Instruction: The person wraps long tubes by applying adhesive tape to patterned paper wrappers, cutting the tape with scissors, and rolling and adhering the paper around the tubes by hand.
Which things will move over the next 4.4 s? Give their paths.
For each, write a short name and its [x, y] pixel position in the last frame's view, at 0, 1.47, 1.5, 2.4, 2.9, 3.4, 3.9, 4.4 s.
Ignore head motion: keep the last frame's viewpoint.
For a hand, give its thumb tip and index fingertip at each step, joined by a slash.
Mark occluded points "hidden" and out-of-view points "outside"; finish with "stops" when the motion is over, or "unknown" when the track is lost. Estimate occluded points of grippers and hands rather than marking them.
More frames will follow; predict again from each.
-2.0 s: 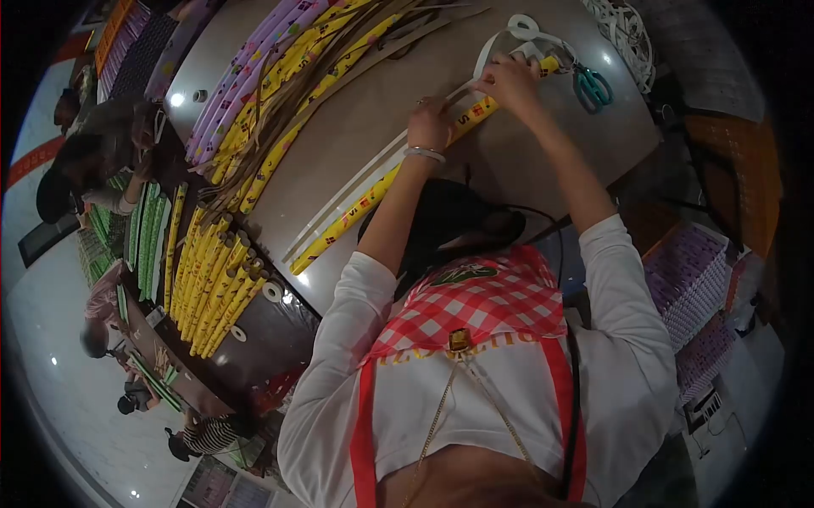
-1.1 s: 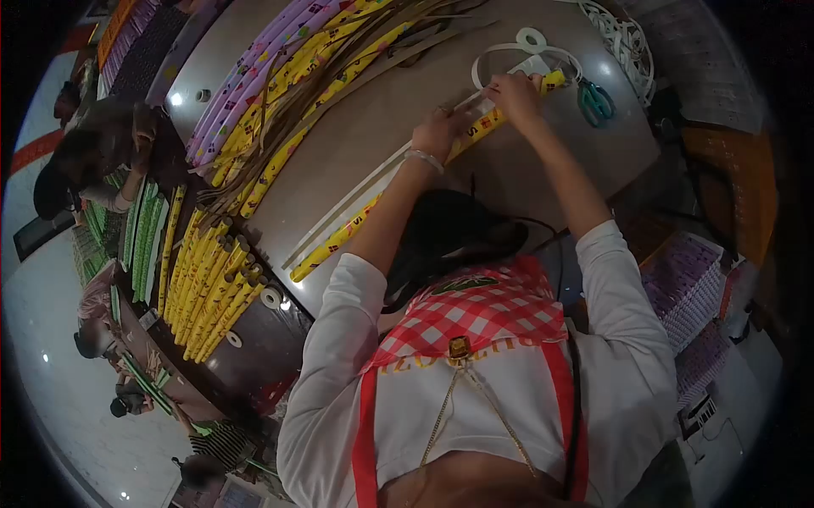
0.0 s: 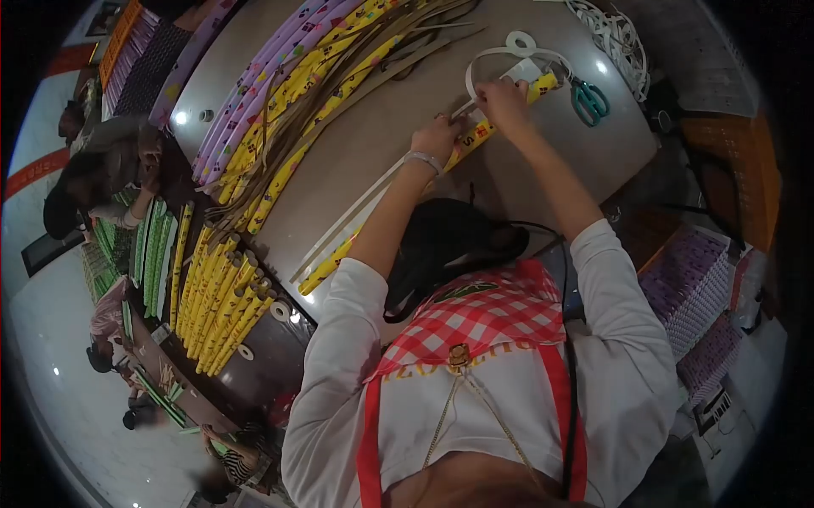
white adhesive tape strip: [462, 110] [478, 99] [478, 98] [473, 102] [472, 104] [472, 102] [473, 103] [473, 109]
right hand: [479, 98]/[483, 96] [584, 33]/[579, 35] [585, 33]/[581, 36] [521, 71]/[528, 69] [525, 63]/[533, 62] [524, 64]/[532, 63] [530, 62]/[535, 60] [533, 71]/[539, 69]

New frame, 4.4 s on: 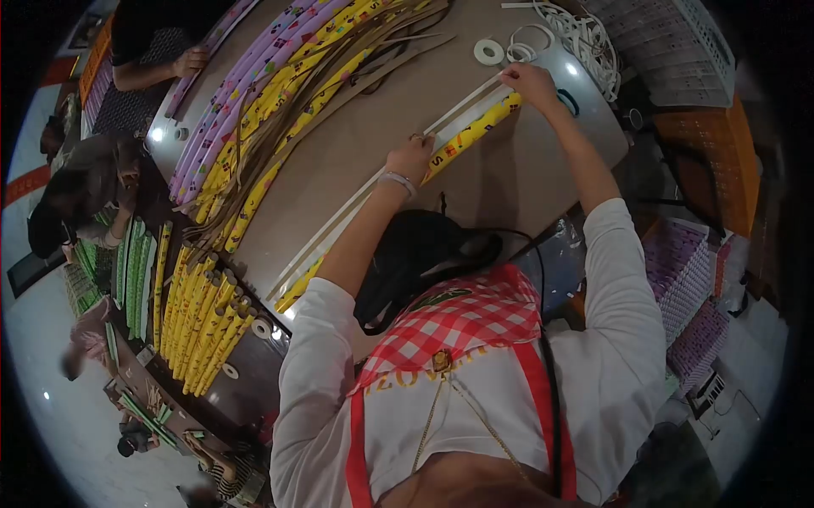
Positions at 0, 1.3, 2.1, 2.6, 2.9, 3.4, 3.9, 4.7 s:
right hand: [501, 79]/[508, 76] [502, 77]/[507, 75] [505, 76]/[513, 71] [472, 110]/[471, 104] [456, 133]/[450, 123] [477, 123]/[469, 113] [499, 95]/[493, 86] [522, 80]/[521, 75]

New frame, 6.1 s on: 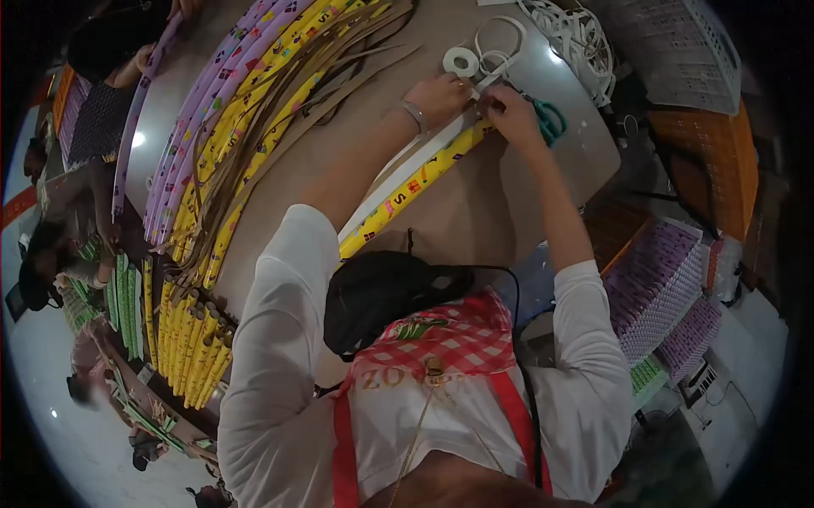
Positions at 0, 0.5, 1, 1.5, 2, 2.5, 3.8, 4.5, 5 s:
white adhesive tape strip: [413, 146] [419, 143] [468, 116] [468, 98] [474, 96] [480, 96] [436, 237] stops
left hand: [455, 104]/[467, 95] [458, 97]/[470, 89] [454, 114]/[461, 103] [454, 130]/[467, 116] [454, 125]/[468, 113] [452, 126]/[469, 111] [417, 219]/[422, 196] outside outside
right hand: [486, 106]/[485, 98] [484, 107]/[484, 98] [483, 110]/[486, 100] [481, 100]/[486, 96] [480, 98]/[489, 94] [480, 96]/[490, 95] [484, 174]/[477, 161] [444, 248]/[434, 238] [445, 248]/[437, 238]

